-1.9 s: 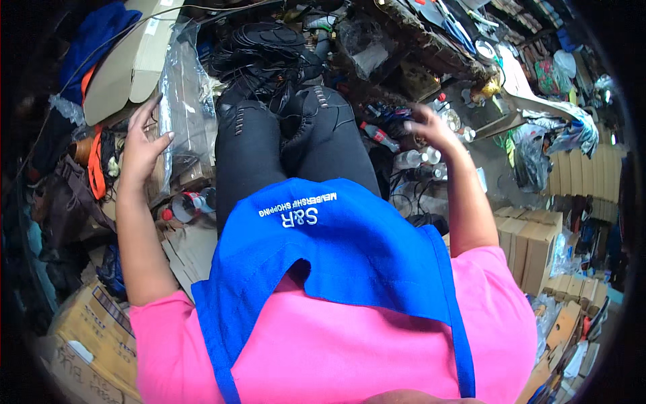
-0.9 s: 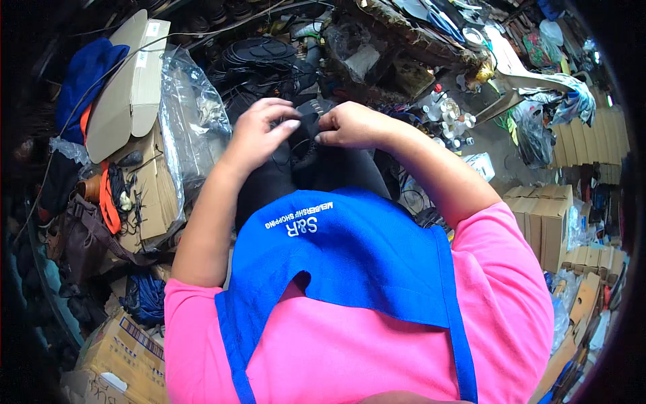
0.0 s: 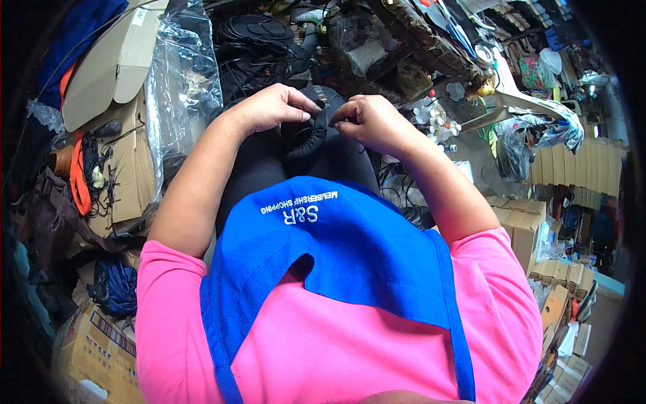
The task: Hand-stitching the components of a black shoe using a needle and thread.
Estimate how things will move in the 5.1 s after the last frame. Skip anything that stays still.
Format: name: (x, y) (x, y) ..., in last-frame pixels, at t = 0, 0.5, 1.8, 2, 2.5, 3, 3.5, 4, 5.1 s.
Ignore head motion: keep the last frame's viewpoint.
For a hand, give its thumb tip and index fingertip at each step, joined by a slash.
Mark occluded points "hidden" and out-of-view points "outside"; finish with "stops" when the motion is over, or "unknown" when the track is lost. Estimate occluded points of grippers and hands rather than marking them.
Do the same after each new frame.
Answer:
black thread: (358, 147) hidden (318, 130) (315, 127) (318, 125) (321, 126) (320, 126) (319, 124) (344, 120)
metal sewing needle: (332, 124) (329, 126) (320, 125) (311, 127) hidden hidden hidden hidden hidden
left hand: (307, 122)/(318, 114) (305, 123)/(318, 114) (311, 117)/(321, 106) (268, 111)/(289, 97) (291, 129)/(295, 119) (292, 127)/(301, 118) (297, 128)/(308, 119) (305, 129)/(307, 120) (299, 128)/(305, 122)
right hand: (342, 128)/(337, 122) (339, 133)/(334, 123) (330, 129)/(328, 123) (337, 133)/(330, 122) (346, 131)/(327, 123) (346, 125)/(328, 122) (337, 133)/(323, 123) (327, 130)/(321, 119) (373, 114)/(380, 112)

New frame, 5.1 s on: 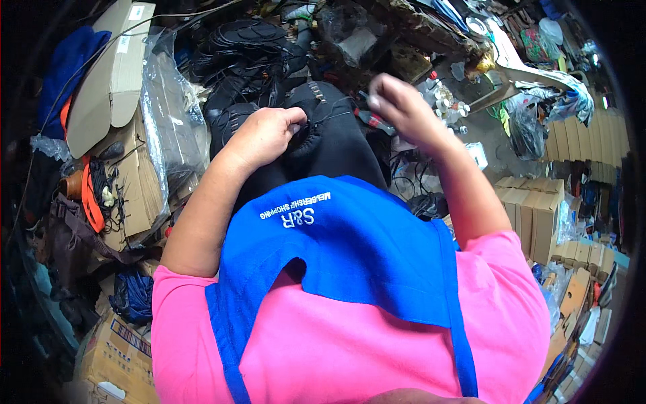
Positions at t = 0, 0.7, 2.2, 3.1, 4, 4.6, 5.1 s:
black thread: (338, 114) (295, 123) (318, 115) (319, 125) (323, 121) (314, 124) (329, 129)
left hand: (295, 127)/(301, 121) (248, 140)/(256, 134) (300, 121)/(301, 111) (304, 131)/(318, 118) (239, 126)/(230, 136) (200, 86)/(212, 96) (314, 117)/(309, 106)
right hand: (367, 104)/(375, 102) (350, 113)/(347, 109) (334, 107)/(328, 101) (341, 127)/(332, 126) (431, 109)/(424, 104) (448, 126)/(439, 127) (338, 132)/(344, 128)

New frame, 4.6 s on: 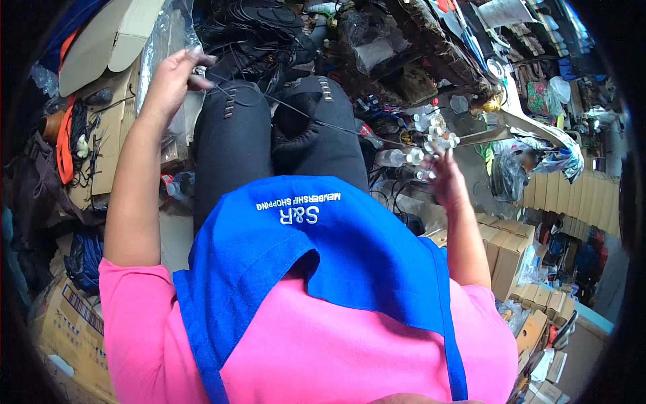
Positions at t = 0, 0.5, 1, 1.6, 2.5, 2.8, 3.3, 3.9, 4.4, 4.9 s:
black thread: (313, 119) (328, 128) (330, 132) (330, 122) (321, 124) (313, 118) (322, 125) (323, 126) (320, 123) (318, 115)
metal sewing needle: hidden hidden (332, 116) (331, 115) (314, 123) hidden hidden hidden hidden hidden
metal sewing needle: hidden hidden hidden hidden hidden (295, 109) (306, 116) (304, 114) (304, 113) hidden
left hand: (209, 49)/(218, 64) (316, 112)/(313, 100) (309, 110)/(317, 105) (311, 111)/(322, 106) (266, 105)/(294, 92) (278, 119)/(286, 108) (288, 120)/(297, 112) (287, 117)/(298, 107) (296, 122)/(299, 108) (285, 119)/(280, 115)
right hand: (440, 152)/(429, 152) (337, 133)/(343, 131) (354, 130)/(345, 120) (344, 124)/(334, 112) (337, 133)/(328, 118) (337, 134)/(324, 119) (338, 121)/(324, 116) (334, 125)/(322, 112) (328, 123)/(319, 111) (334, 117)/(340, 115)

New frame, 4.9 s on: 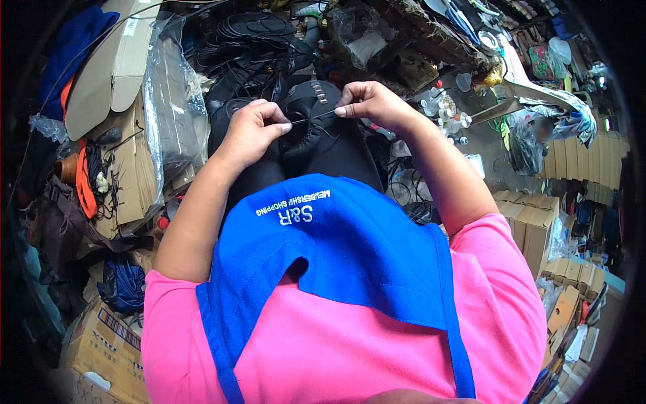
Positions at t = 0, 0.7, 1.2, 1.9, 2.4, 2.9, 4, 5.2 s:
black shoe: (302, 129) (306, 123) (265, 136) (300, 129) (297, 129) (297, 129) (300, 135) (300, 137)
black thread: (317, 118) (318, 116) (311, 129) (284, 136) (325, 131) (280, 131) (323, 121) (312, 126)
left hand: (287, 128)/(281, 125) (294, 124)/(293, 119) (242, 145)/(243, 139) (252, 150)/(252, 144) (276, 145)/(276, 149) (104, 194)/(96, 185) (305, 125)/(311, 120) (300, 118)/(297, 102)
right hand: (333, 118)/(339, 115) (337, 111)/(336, 104) (387, 83)/(384, 83) (308, 118)/(320, 112) (368, 107)/(349, 110) (458, 138)/(451, 129) (336, 119)/(330, 112) (324, 128)/(318, 120)

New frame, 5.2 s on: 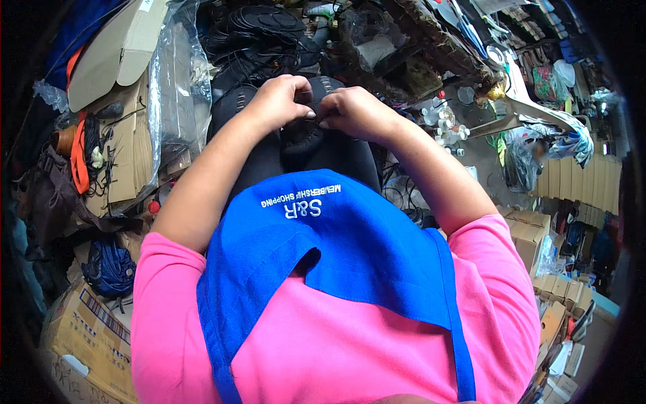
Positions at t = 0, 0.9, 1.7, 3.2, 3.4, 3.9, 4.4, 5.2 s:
black thread: (317, 121) (320, 123) (305, 115) (327, 127) (328, 128) (327, 123) (322, 124) (321, 126)
metal sewing needle: hidden hidden hidden (328, 120) (331, 119) (329, 118) (314, 124) hidden
left hand: (306, 111)/(305, 96) (192, 68)/(198, 92) (300, 154)/(304, 142) (306, 117)/(319, 112) (307, 116)/(320, 111) (310, 120)/(321, 112) (286, 104)/(305, 93) (293, 133)/(298, 125)
right hand: (329, 124)/(324, 115) (409, 154)/(419, 159) (323, 122)/(336, 122) (343, 128)/(335, 118) (342, 127)/(334, 117) (342, 120)/(333, 117) (336, 128)/(328, 117) (345, 137)/(327, 120)

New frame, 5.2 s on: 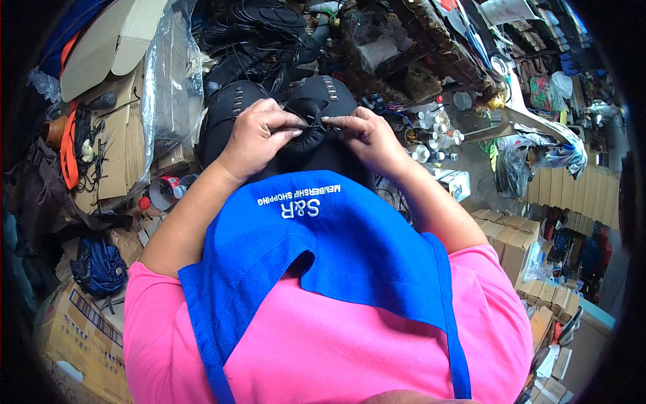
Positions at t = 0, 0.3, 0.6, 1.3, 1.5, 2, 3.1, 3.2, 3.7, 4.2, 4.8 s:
black thread: (321, 127) (327, 126) (327, 126) (329, 127) (329, 126) (325, 125) (312, 119) (320, 118) (316, 119) (341, 119) (316, 116)
left hand: (292, 134)/(298, 125) (289, 124)/(296, 116) (290, 124)/(297, 118) (291, 125)/(301, 119) (290, 125)/(301, 119) (297, 119)/(308, 114) (286, 115)/(284, 110) (300, 115)/(299, 109) (286, 122)/(286, 116) (305, 123)/(306, 117) (300, 121)/(299, 117)
right hand: (344, 139)/(327, 121) (347, 125)/(329, 119) (346, 123)/(329, 118) (345, 123)/(329, 118) (345, 122)/(330, 118) (339, 126)/(323, 118) (334, 119)/(339, 119) (333, 121)/(338, 120) (341, 122)/(346, 120) (368, 126)/(369, 126) (339, 123)/(335, 118)

